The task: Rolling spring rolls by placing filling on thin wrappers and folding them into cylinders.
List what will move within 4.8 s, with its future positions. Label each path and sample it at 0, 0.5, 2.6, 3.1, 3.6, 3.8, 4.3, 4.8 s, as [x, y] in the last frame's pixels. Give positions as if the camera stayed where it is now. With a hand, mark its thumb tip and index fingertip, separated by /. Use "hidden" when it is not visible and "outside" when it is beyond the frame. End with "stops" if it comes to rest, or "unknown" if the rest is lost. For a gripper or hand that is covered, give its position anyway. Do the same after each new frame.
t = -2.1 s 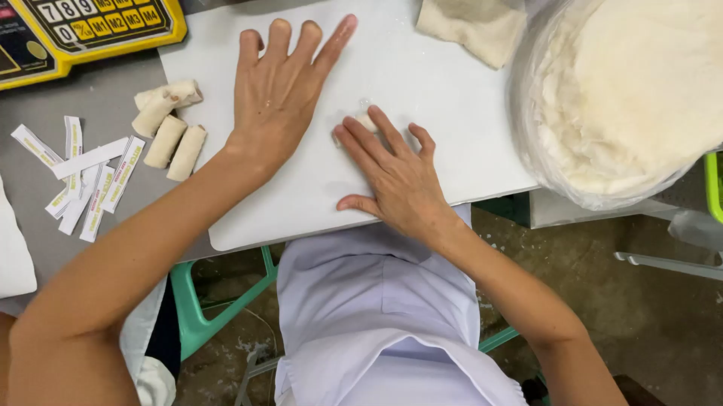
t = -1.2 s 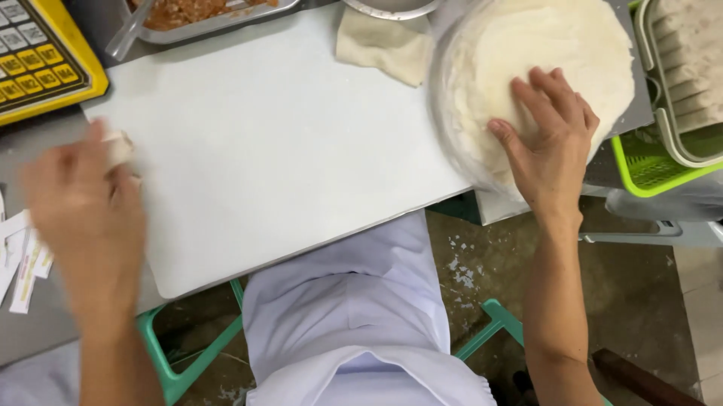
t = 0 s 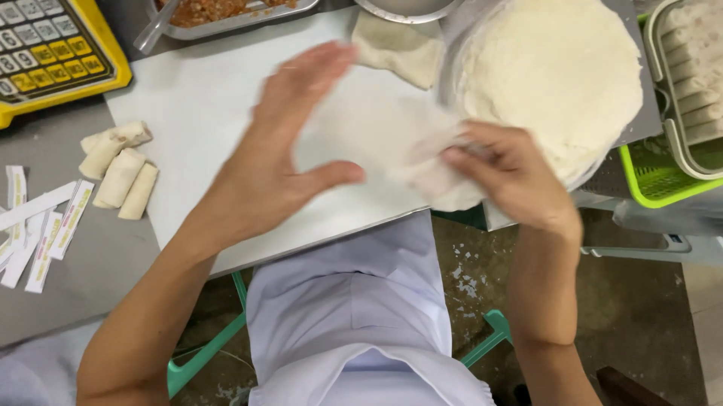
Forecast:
thin spring roll wrapper: [395, 138] [377, 198] [322, 161] [325, 156] stops
metal fork: [157, 24] [157, 24] hidden hidden [235, 14] [232, 15] [263, 160] [267, 187]
portion of meat filling: hidden hidden hidden hidden hidden [286, 6] [301, 151] [325, 190]
left hand: [370, 178]/[352, 54] [369, 223]/[404, 136] [141, 45]/[187, 44] unknown
right hand: [448, 157]/[426, 151] [376, 217]/[370, 206] [290, 174]/[305, 110] [294, 290]/[290, 218] [327, 269]/[327, 217] [330, 269]/[320, 223] [332, 273]/[316, 237] [336, 267]/[317, 235]

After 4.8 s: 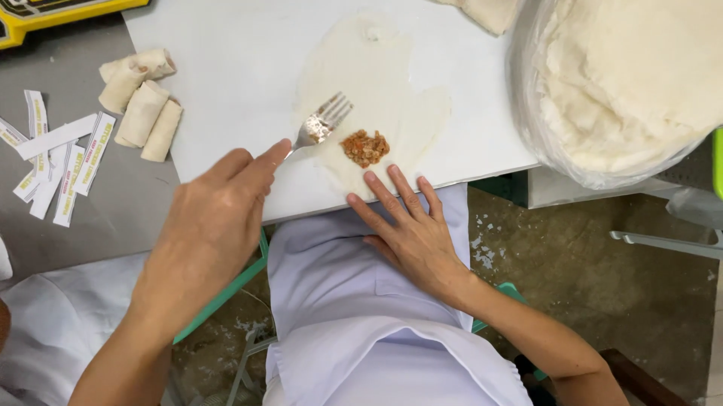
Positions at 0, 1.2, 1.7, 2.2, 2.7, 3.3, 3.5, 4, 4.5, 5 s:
thin spring roll wrapper: [368, 104] [368, 104] [368, 104] [368, 104] [369, 109] [356, 87] [361, 88] [364, 103] [357, 98] [367, 84]
metal fork: [303, 138] hidden [306, 145] [297, 136] [295, 38] outside stops
portion of meat filling: [365, 148] [365, 148] [367, 154] [364, 151] [350, 141] [350, 141] [350, 136] [348, 125] [346, 115] hidden
right hand: [366, 232]/[350, 196] [379, 193]/[400, 136] [365, 193]/[385, 137] [370, 203]/[389, 160] [380, 182]/[383, 185] [391, 73]/[389, 64] [373, 116]/[376, 94] [371, 147]/[374, 135] [390, 128]/[397, 121] [420, 128]/[428, 122]

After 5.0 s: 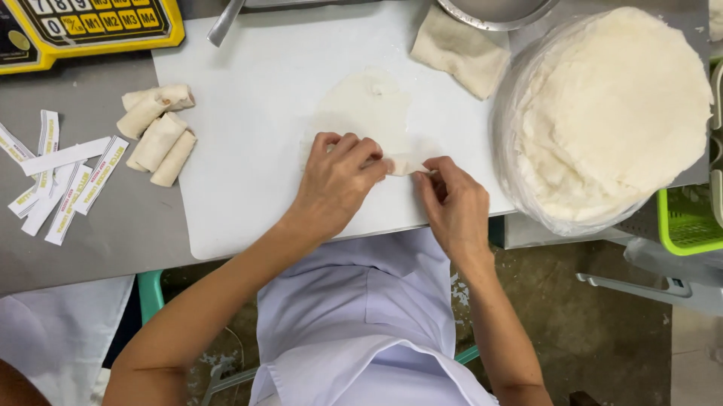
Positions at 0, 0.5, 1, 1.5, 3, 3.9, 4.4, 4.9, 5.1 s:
thin spring roll wrapper: [373, 133] [362, 129] [347, 135] [347, 135] [360, 132] [365, 120] [359, 116] [362, 109] [362, 115]
left hand: [381, 171]/[381, 171] [376, 169]/[392, 111] [310, 182]/[315, 149] [318, 162]/[319, 169] [345, 156]/[345, 152] [351, 135]/[360, 134] [352, 120]/[352, 120] [342, 109]/[347, 111] [339, 115]/[346, 126]
right hand: [419, 174]/[425, 169] [391, 167]/[406, 140] [368, 171]/[368, 141] [355, 169]/[351, 153] [373, 159]/[376, 154] [384, 133]/[379, 131] [386, 130]/[376, 118] [391, 120]/[381, 100] [392, 117]/[381, 107]

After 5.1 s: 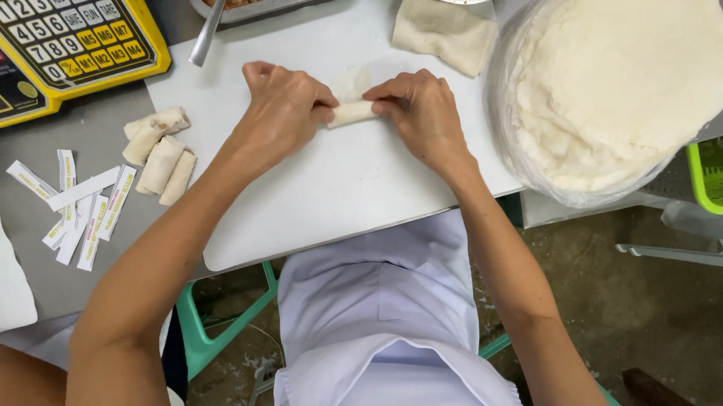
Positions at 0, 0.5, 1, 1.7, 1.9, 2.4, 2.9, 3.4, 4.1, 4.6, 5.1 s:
thin spring roll wrapper: [351, 111] [350, 129] [350, 128] [354, 127] [351, 128] [322, 111] [356, 96] [204, 141] [169, 144] [148, 145] [148, 145]
thin spring roll wrapper: hidden hidden hidden hidden hidden hidden hidden hidden [626, 87] [636, 49] [646, 52]
left hand: [325, 114]/[333, 123] [336, 132]/[332, 136] outside [306, 119]/[361, 101] [315, 106]/[374, 87] [287, 93]/[296, 37] [345, 105]/[355, 68] [201, 135]/[209, 84] [203, 134]/[146, 77] [426, 212]/[431, 151] [588, 78]/outside
right hand: [378, 109]/[365, 99] [326, 198]/[347, 123] [317, 179]/[342, 118] [334, 219]/[341, 141] [331, 218]/[337, 138] [306, 167]/[310, 88] [409, 110]/[410, 66] [273, 312]/[240, 239] [547, 104]/[604, 45] [621, 67]/[615, 76] [626, 82]/[619, 87]

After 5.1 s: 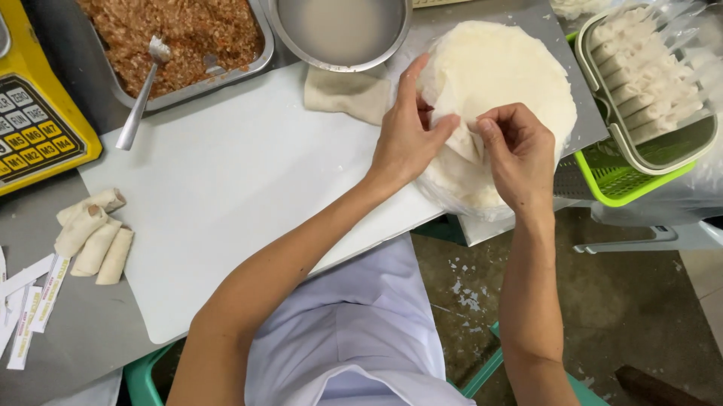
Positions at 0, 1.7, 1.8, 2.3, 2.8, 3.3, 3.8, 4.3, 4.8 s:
thin spring roll wrapper: [486, 96] [599, 73] [532, 96] [279, 153] [222, 172] [263, 206] stops
metal fork: [143, 94] [143, 94] [143, 94] [143, 94] [143, 94] hidden hidden hidden [199, 64]
left hand: [453, 119]/[425, 57] [424, 116]/[392, 52] [388, 87]/[383, 48] [252, 149]/[250, 77] [219, 215]/[218, 210] [296, 254]/[283, 242] [138, 105]/[144, 81] [134, 75]/[148, 62] [133, 85]/[184, 60]
right hand: [481, 119]/[479, 123] [637, 19]/[622, 40] [613, 38]/[605, 21] [345, 120]/[358, 120] [319, 116]/[301, 124] [291, 169]/[265, 157] [237, 198]/[233, 142] [274, 360]/[232, 300] [280, 311]/[261, 245]

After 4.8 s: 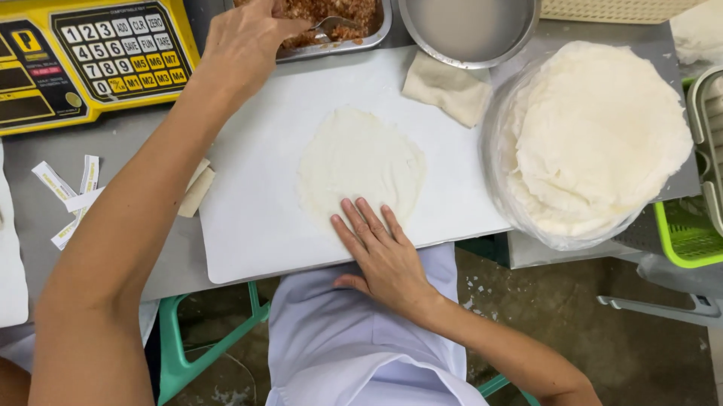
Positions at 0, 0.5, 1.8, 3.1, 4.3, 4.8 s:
metal fork: [316, 28] [319, 31] [313, 220] [303, 92] [317, 191] [290, 54]
portion of meat filling: hidden [357, 27] [358, 198] [354, 200] [360, 201] [352, 198]
left hand: [253, 34]/[305, 21] [288, 39]/[310, 27] [288, 272]/[304, 227] [268, 110]/[286, 124] [297, 178]/[311, 183] [268, 73]/[284, 74]
right hand: [332, 284]/[333, 217] [341, 307]/[334, 247] [369, 277]/[362, 238] [351, 214]/[356, 197] [366, 254]/[369, 243] [369, 249]/[366, 246]

